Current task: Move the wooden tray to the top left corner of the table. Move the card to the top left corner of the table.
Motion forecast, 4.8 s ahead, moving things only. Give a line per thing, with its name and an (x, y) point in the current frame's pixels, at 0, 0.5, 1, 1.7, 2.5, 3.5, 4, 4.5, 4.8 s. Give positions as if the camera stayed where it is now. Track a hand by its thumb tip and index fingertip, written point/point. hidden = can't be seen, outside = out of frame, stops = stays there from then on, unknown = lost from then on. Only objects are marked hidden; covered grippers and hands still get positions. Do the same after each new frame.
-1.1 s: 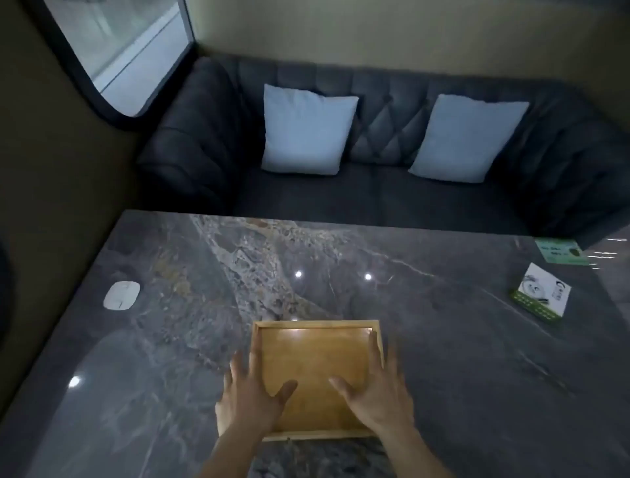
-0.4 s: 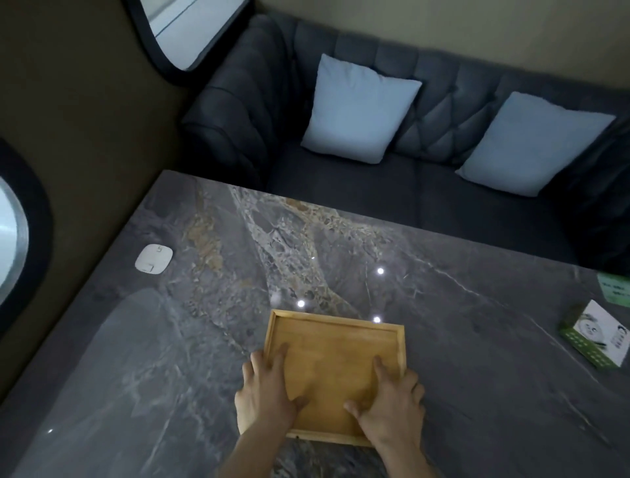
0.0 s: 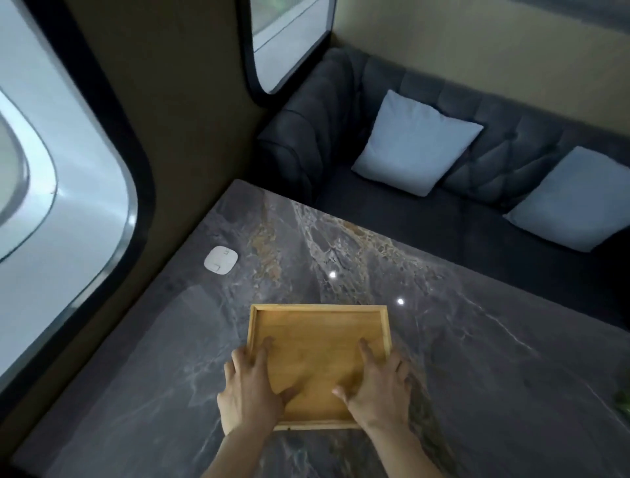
wooden tray: (319, 367) (211, 328) (186, 308) (184, 296) (184, 296) hidden hidden hidden hidden
white and green card box: (625, 399) (625, 399) (625, 399) (625, 399) (625, 399) (625, 399) (625, 399) outside (617, 389)
left hand: (303, 386)/(270, 336) (208, 353)/(149, 339) (179, 336)/(133, 332) (223, 326)/(190, 297) (223, 329)/(187, 299) (475, 401)/(434, 334) outside/(609, 380) outside outside
right hand: (327, 385)/(362, 336) (236, 328)/(242, 279) (214, 296)/(202, 257) (232, 322)/(213, 288) (227, 313)/(211, 279) (507, 433)/(541, 389) outside outside outside

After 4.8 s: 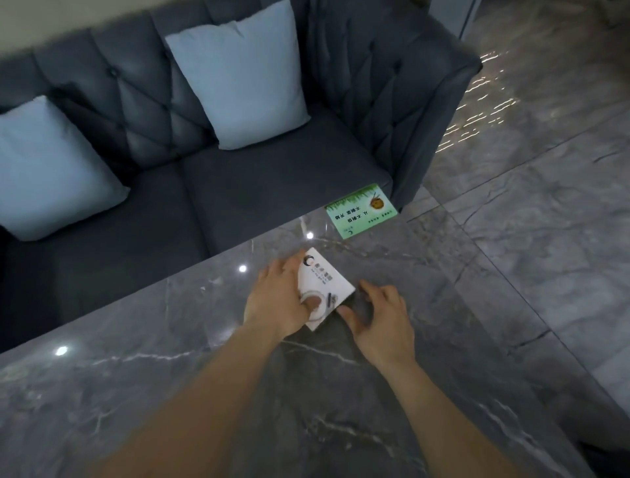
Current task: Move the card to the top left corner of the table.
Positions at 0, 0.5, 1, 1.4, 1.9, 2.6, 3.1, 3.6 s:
white and green card box: (319, 289) (289, 324) (194, 377) outside outside outside outside outside
left hand: (318, 298)/(301, 249) (281, 332)/(256, 316) (171, 397)/(125, 387) outside outside outside outside outside
right hand: (340, 307)/(359, 283) (305, 331)/(314, 309) (201, 392)/(223, 365) outside outside outside outside outside

